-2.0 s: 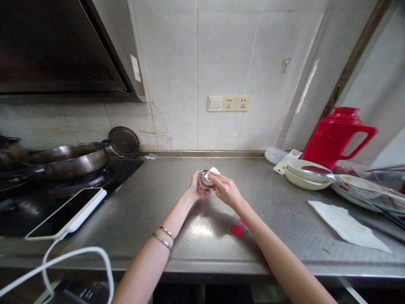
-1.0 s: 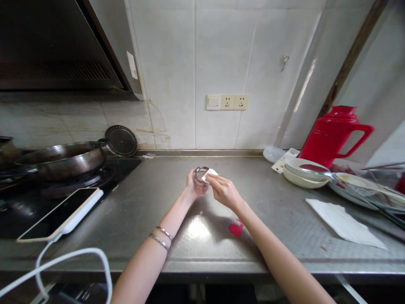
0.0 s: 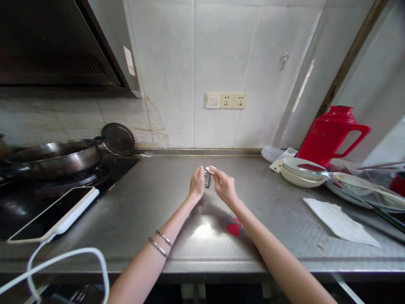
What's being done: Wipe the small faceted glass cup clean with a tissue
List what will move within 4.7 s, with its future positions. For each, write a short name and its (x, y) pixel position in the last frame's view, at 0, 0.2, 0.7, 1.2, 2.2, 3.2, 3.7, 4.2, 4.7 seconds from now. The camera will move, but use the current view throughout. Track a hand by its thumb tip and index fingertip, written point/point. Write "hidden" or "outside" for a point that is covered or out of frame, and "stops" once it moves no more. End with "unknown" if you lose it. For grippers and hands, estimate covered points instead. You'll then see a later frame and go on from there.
small faceted glass cup: (207, 178) (206, 178) (197, 174) (201, 174) (208, 174) (211, 175) (213, 177) (216, 179) (216, 180)
small folded white tissue: (209, 170) (207, 169) (203, 172) (213, 169) (222, 168) (220, 168) (219, 168) hidden hidden
right hand: (215, 175)/(207, 170) (213, 179)/(203, 173) (213, 183)/(200, 180) (217, 174)/(211, 170) (226, 165)/(222, 167) (221, 168)/(216, 170) (221, 165)/(214, 168) (220, 169)/(213, 170) (218, 170)/(211, 169)

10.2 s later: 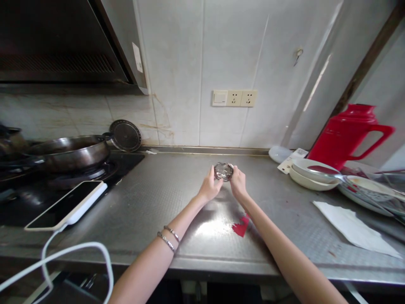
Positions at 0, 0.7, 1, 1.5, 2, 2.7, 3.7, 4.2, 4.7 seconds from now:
small faceted glass cup: (223, 171) (214, 172) (211, 169) (204, 164) (207, 166) (212, 170) (225, 176) (275, 184) (298, 195)
small folded white tissue: hidden hidden (220, 169) (218, 170) (211, 183) (209, 188) stops
left hand: (225, 180)/(216, 165) (223, 180)/(209, 165) (220, 177)/(204, 162) (212, 169)/(199, 160) (214, 172)/(205, 161) (216, 179)/(213, 165) (227, 189)/(223, 169) (281, 202)/(272, 177) (305, 214)/(292, 188)
right hand: (234, 165)/(226, 166) (226, 166)/(217, 169) (224, 166)/(216, 167) (222, 167)/(219, 178) (214, 176)/(213, 181) (216, 178)/(213, 168) (228, 187)/(227, 176) (282, 197)/(277, 184) unknown

